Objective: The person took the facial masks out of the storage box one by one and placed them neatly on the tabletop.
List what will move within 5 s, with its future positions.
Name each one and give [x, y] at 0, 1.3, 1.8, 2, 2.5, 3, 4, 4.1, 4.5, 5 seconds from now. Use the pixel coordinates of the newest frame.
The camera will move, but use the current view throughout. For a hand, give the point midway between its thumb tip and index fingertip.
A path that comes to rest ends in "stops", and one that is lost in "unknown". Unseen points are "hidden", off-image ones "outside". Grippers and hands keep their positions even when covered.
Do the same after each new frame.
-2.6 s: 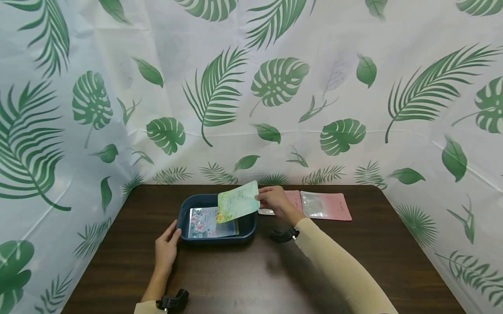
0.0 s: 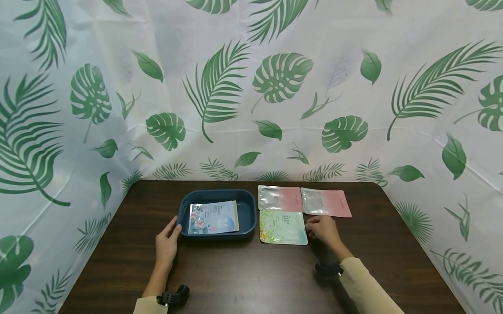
right hand: [315, 225] [279, 198] [262, 197] [256, 199] [245, 205] [240, 218] [236, 217] [236, 217] [234, 212] [234, 213]

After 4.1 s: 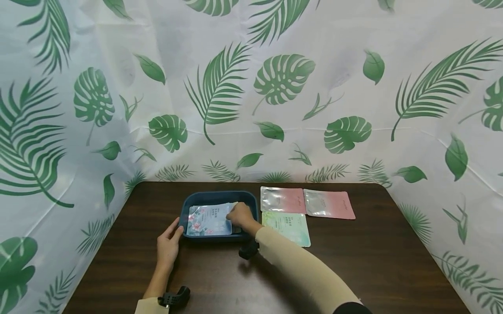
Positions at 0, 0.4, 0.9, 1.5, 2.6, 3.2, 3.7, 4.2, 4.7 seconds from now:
blue floral facial mask packet: [210, 220] [209, 218] [209, 218] [212, 213] [239, 200] [262, 200] [288, 206] [313, 218] [328, 232]
right hand: [238, 218] [236, 214] [236, 214] [240, 206] [266, 195] [290, 196] [318, 203] [344, 214] [360, 229]

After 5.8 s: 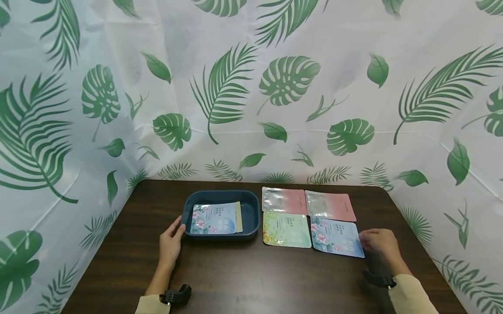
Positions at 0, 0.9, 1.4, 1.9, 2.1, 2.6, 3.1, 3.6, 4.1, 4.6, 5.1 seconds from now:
right hand: [369, 236] [338, 212] [322, 202] [309, 196] [304, 195] [288, 192] [270, 194] [250, 203] [241, 213] [239, 217] [237, 214]

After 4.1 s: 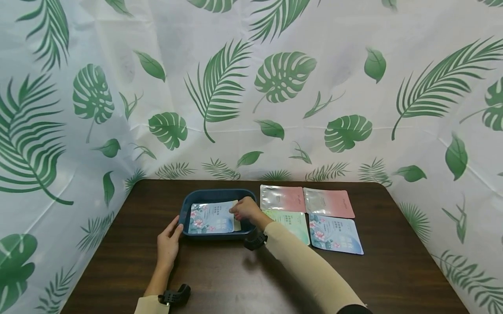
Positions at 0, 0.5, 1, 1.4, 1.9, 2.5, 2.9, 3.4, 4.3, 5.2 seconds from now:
blue floral facial mask packet: [211, 218] [211, 217] [209, 216] [209, 217] [209, 214] [215, 204] [224, 203] [245, 210] [285, 250] [284, 263]
right hand: [239, 212] [237, 216] [235, 213] [235, 211] [235, 207] [242, 197] [251, 196] [275, 205] [317, 246] [321, 260]

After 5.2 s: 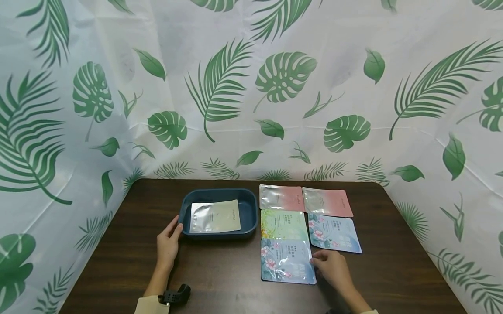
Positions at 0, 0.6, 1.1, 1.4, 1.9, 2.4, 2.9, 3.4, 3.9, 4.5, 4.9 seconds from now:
right hand: [320, 259] [318, 241] [308, 216] [300, 207] [285, 200] [267, 196] [250, 197] [242, 203] [243, 214] stops

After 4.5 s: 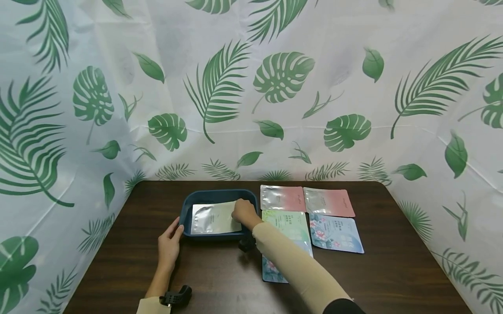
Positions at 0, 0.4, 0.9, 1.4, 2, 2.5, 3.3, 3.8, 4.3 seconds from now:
cream and silver facial mask packet: [216, 218] [214, 218] [212, 218] [212, 217] [213, 213] [220, 208] [247, 202] [269, 211] [297, 226]
right hand: [245, 215] [243, 214] [242, 216] [239, 212] [241, 206] [249, 201] [277, 198] [300, 205] [328, 223]

